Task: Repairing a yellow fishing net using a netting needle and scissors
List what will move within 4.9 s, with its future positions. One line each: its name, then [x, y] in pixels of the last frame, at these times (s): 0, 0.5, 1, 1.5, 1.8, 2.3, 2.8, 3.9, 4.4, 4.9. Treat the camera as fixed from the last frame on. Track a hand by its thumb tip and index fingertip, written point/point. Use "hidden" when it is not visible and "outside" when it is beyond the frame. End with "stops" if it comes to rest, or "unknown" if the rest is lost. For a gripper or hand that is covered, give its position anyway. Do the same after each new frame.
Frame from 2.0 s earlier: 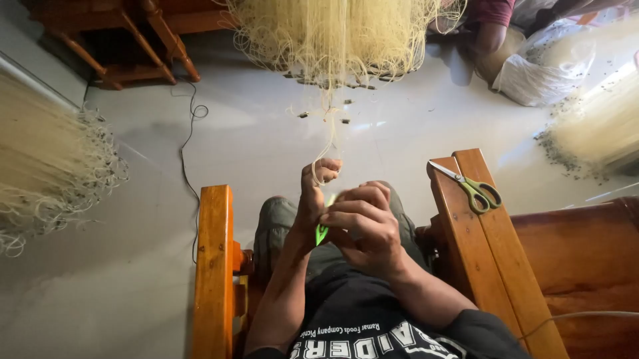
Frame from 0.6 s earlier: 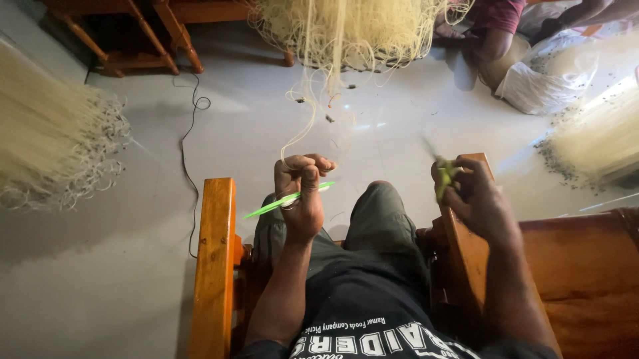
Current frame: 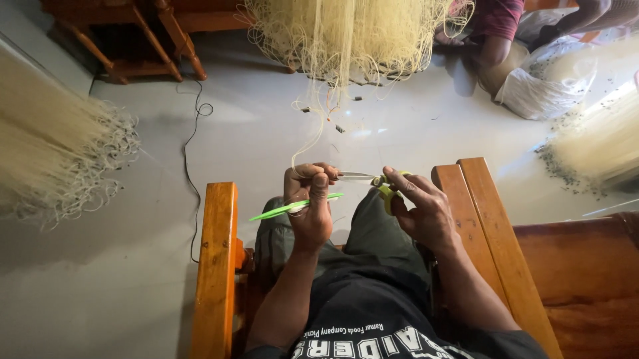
green-handled scissors: [378, 182] [379, 183] [392, 180] [385, 177] [388, 177] [387, 178] stops
green netting needle: [297, 206] [303, 211] [302, 205] [308, 208] [310, 210] [311, 213] stops
left hand: [324, 175]/[320, 173] [329, 179]/[325, 178] [331, 178]/[328, 177] [339, 180]/[336, 177] [341, 180]/[339, 178] [339, 181]/[337, 179] [336, 183]/[336, 181] [340, 186]/[342, 182] stops
right hand: [397, 195]/[385, 170] [398, 195]/[389, 172] [401, 189]/[398, 165] [402, 189]/[397, 167] [403, 188]/[398, 164] [404, 189]/[397, 167] [401, 190]/[393, 169] [396, 195]/[391, 165] stops

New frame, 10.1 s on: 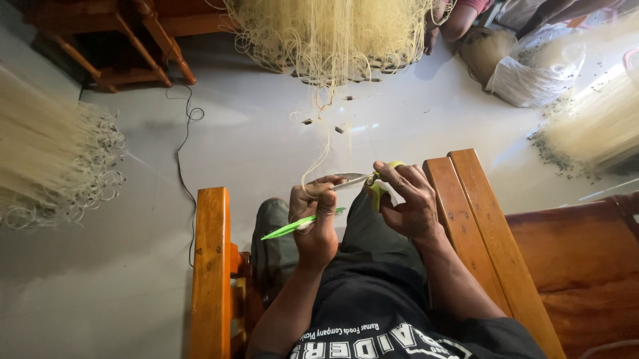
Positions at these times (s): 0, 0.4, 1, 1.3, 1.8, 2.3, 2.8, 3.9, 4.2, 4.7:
green-handled scissors: [370, 181] [371, 181] [394, 160] [447, 169] [466, 193] [485, 210] stops
green netting needle: [303, 223] [304, 227] [284, 209] [264, 194] [249, 189] [357, 184] [429, 205] [450, 172] [431, 167] [390, 175]
yellow fishing net with sinkers: [329, 42] [327, 45] [327, 43] [326, 41] [335, 31] outside outside [340, 4] [339, 6] outside
left hand: [332, 194]/[332, 188] [329, 195]/[329, 192] [301, 181]/[305, 181] [274, 167]/[280, 168] [261, 160]/[267, 162] [393, 166]/[387, 158] [384, 170]/[381, 169] [256, 128]/[263, 113] [251, 140]/[257, 121] [306, 104]/[323, 80]
right hand: [384, 189]/[373, 163] [391, 186]/[377, 166] [394, 173]/[398, 145] [457, 182]/[455, 164] [486, 196]/[473, 182] [342, 190]/[340, 168] [441, 149]/[412, 154] [472, 134]/[462, 128] [445, 125]/[443, 121] [372, 150]/[360, 128]

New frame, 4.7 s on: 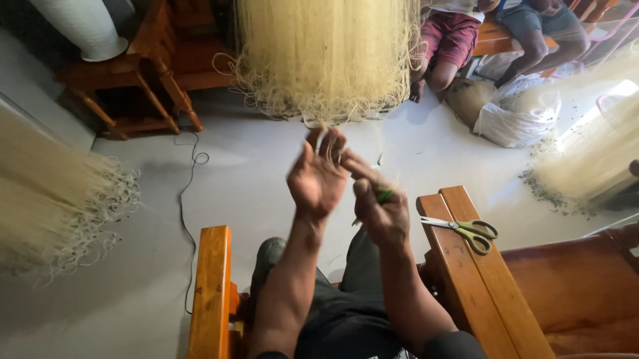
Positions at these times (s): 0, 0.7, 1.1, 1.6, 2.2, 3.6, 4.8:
green netting needle: [377, 201] [379, 207] [395, 209] [423, 195] [420, 205] [455, 174] [535, 197]
yellow fishing net with sinkers: [326, 62] [327, 60] [329, 62] [327, 70] [327, 60] [321, 75] [328, 60]
left hand: [304, 144]/[318, 124] [278, 143]/[310, 161] [239, 118]/[244, 110] [248, 163]/[252, 159] [328, 129]/[342, 121] [223, 155]/[222, 156] [354, 95]/[362, 84]
right hand: [361, 181]/[350, 162] [378, 178]/[367, 173] [389, 184]/[380, 177] [433, 161]/[424, 158] [422, 181]/[405, 170] [473, 135]/[458, 138] [566, 189]/[549, 166]

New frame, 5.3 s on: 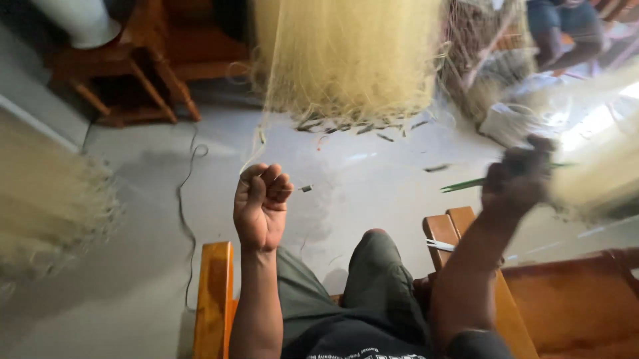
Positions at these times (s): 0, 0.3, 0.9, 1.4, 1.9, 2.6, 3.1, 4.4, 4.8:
green netting needle: [504, 177] [373, 222] [508, 259] [452, 197] [420, 195] [385, 201] [518, 227] [426, 233] [466, 201]
yellow fishing net with sinkers: [347, 65] [344, 65] [339, 59] [335, 65] [335, 74] [335, 72] [348, 62] [342, 66] [330, 66]
left hand: [260, 181]/[265, 169] [279, 197]/[277, 180] [332, 125]/[337, 115] [231, 168]/[244, 158] [207, 185]/[221, 181] [349, 203]/[361, 205] [324, 130]/[326, 121] [328, 165]/[354, 140] [274, 163]/[275, 157]
right hand: [523, 156]/[521, 143] [382, 169]/[350, 177] [529, 245]/[543, 254] [481, 169]/[475, 163] [442, 166]/[434, 157] [392, 197]/[352, 192] [542, 209]/[528, 210] [410, 226]/[395, 225] [502, 176]/[487, 174]

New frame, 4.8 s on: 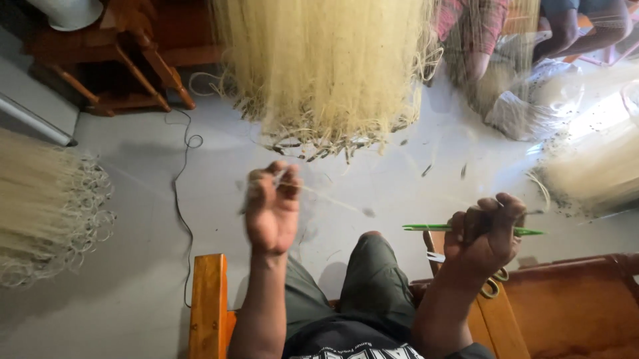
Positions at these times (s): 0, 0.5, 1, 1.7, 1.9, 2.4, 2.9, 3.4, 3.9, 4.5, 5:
green netting needle: [473, 230] [418, 214] [438, 213] [370, 230] [416, 238] [558, 242] [498, 197] [390, 231] [526, 281] [430, 211] [430, 223]
yellow fishing net with sinkers: [326, 78] [331, 77] [341, 78] [350, 89] [348, 88] [334, 75] [329, 74] [334, 81] [345, 79] [350, 87] [334, 84]
left hand: [263, 185]/[265, 177] [173, 201]/[177, 186] [196, 194]/[204, 193] [343, 229]/[340, 220] [364, 228]/[367, 216] [230, 156]/[240, 155] [241, 191]/[249, 188] [365, 230]/[359, 229] [310, 151]/[308, 141] [226, 202]/[222, 176] [319, 205]/[253, 162]
right hand: [516, 207]/[499, 203] [435, 182]/[426, 182] [460, 183]/[452, 183] [358, 242]/[347, 214] [412, 231]/[399, 201] [630, 226]/[609, 210] [544, 167]/[528, 161] [387, 224]/[360, 200] [517, 252]/[566, 260] [451, 180]/[445, 173] [451, 192]/[444, 184]

